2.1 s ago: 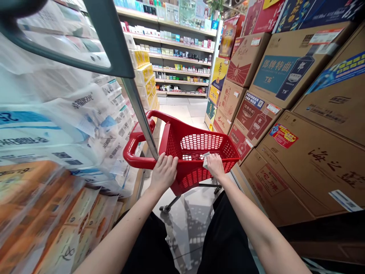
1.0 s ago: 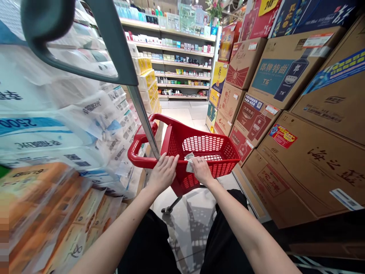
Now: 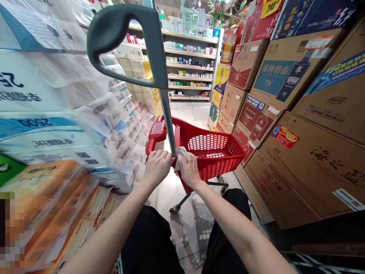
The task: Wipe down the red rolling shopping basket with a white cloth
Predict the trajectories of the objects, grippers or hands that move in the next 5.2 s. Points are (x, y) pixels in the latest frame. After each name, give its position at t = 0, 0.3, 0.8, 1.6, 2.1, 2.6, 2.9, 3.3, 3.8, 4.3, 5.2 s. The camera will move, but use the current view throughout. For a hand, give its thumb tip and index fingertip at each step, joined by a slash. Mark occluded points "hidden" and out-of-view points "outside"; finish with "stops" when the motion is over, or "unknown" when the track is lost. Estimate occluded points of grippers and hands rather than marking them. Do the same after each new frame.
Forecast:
red rolling shopping basket: (198, 154) (199, 152) (200, 151) (198, 148) (200, 148) (200, 148) (199, 149) (200, 148) (201, 146) (203, 147) (201, 144)
white cloth: (181, 155) (191, 158) (184, 157) (180, 148) (183, 142) (184, 143) (181, 104) (187, 138) (183, 146) (189, 150) (197, 155)
left hand: (173, 159)/(171, 160) (177, 159)/(174, 160) (178, 157)/(176, 153) (168, 148)/(172, 149) (172, 149)/(175, 149) (172, 149)/(175, 141) (171, 149)/(175, 142) (172, 149)/(174, 139) (174, 149)/(176, 140) (175, 151)/(178, 141) (178, 149)/(183, 146)
right hand: (181, 162)/(180, 154) (192, 162)/(191, 155) (187, 158)/(183, 151) (183, 147)/(182, 142) (178, 142)/(185, 135) (179, 143)/(185, 138) (176, 98)/(182, 95) (179, 136)/(187, 130) (180, 145)/(180, 142) unknown

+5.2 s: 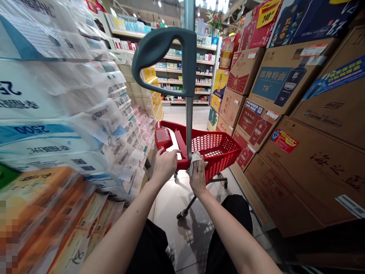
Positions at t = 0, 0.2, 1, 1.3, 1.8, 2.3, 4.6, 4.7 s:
white cloth: (196, 161) (197, 163) (200, 171) (202, 169) (196, 162) (193, 161) (204, 159) (203, 160)
left hand: (176, 155)/(181, 152) (177, 155)/(182, 152) (180, 155)/(184, 154) (181, 155)/(186, 154) (182, 156)/(187, 156) (181, 158)/(185, 157) (191, 170)/(191, 169) (191, 170)/(190, 170)
right hand: (190, 169)/(194, 158) (186, 171)/(198, 160) (197, 174)/(202, 166) (202, 169)/(203, 165) (193, 164)/(199, 153) (192, 161)/(195, 153) (213, 150)/(200, 154) unknown

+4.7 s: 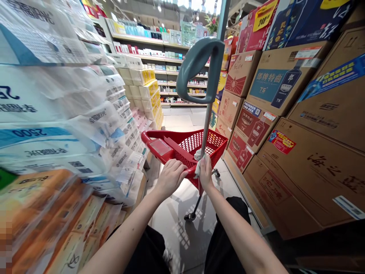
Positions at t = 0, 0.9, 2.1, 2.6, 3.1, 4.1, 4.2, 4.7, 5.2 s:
white cloth: (200, 161) (198, 163) (197, 166) (202, 158) (223, 154) (215, 168) (216, 166) (205, 154) (208, 161)
left hand: (186, 172)/(187, 172) (187, 170)/(192, 158) (185, 166)/(189, 159) (187, 165)/(192, 156) (169, 154)/(171, 146) (183, 160)/(182, 152) (185, 160)/(183, 152) (186, 161)/(183, 153) (187, 162)/(185, 153)

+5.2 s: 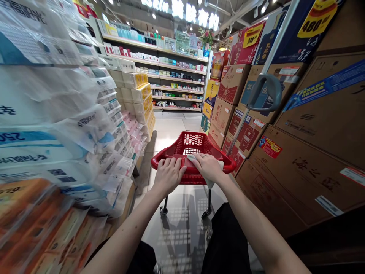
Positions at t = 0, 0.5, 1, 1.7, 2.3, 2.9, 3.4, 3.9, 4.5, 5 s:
white cloth: (205, 167) (205, 169) (204, 170) (207, 169) (207, 171) (207, 167) (213, 169) (213, 169) (211, 168) (210, 167)
left hand: (185, 168)/(182, 159) (186, 168)/(183, 160) (184, 165)/(179, 168) (180, 162)/(173, 170) (184, 164)/(175, 174) (182, 163)/(175, 172) stops
right hand: (194, 160)/(193, 155) (193, 154)/(196, 159) (192, 153)/(194, 159) (194, 155)/(196, 160) (195, 156)/(196, 161) (197, 153)/(198, 160) (202, 154)/(204, 162) (202, 153)/(203, 159) (200, 151)/(202, 157) (198, 152)/(201, 156)

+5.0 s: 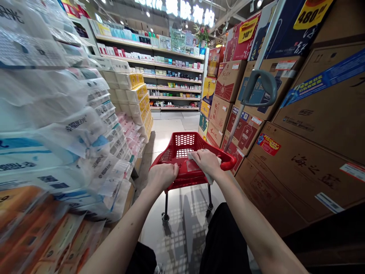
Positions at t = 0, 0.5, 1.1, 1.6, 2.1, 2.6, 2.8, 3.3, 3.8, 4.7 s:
white cloth: (206, 169) (203, 171) (199, 171) (197, 161) (204, 163) (206, 159) (211, 160) (215, 156) (194, 172) (193, 173)
right hand: (193, 154)/(196, 158) (186, 156)/(189, 162) (193, 162)/(189, 157) (185, 162)/(185, 156) (201, 150)/(202, 157) (198, 163)/(197, 154) (215, 162)/(212, 153) (207, 164)/(208, 155) (192, 163)/(193, 155) (189, 163)/(187, 161)

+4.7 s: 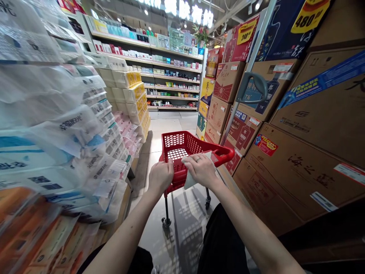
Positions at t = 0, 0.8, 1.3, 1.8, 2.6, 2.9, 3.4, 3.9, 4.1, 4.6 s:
red rolling shopping basket: (184, 156) (184, 156) (183, 156) (184, 156) (180, 157) (179, 157) (178, 161) (174, 165) (170, 166) (163, 168)
white cloth: (192, 174) (190, 174) (188, 176) (200, 176) (204, 172) (213, 164) (212, 177) (222, 164) (216, 163) (215, 166)
left hand: (172, 161)/(172, 172) (176, 163)/(176, 174) (174, 163)/(176, 172) (179, 169)/(184, 172) (180, 171)/(184, 167) (184, 172)/(187, 169) (191, 174)/(193, 169) (187, 175)/(185, 173) (186, 174)/(183, 173) (181, 175)/(179, 175)
right hand: (188, 163)/(186, 161) (185, 166)/(187, 168) (181, 167)/(185, 169) (192, 163)/(196, 169) (197, 162)/(199, 170) (195, 170)/(196, 172) (207, 166)/(210, 173) (208, 166)/(209, 169) (202, 163)/(205, 169) (188, 170)/(196, 168)

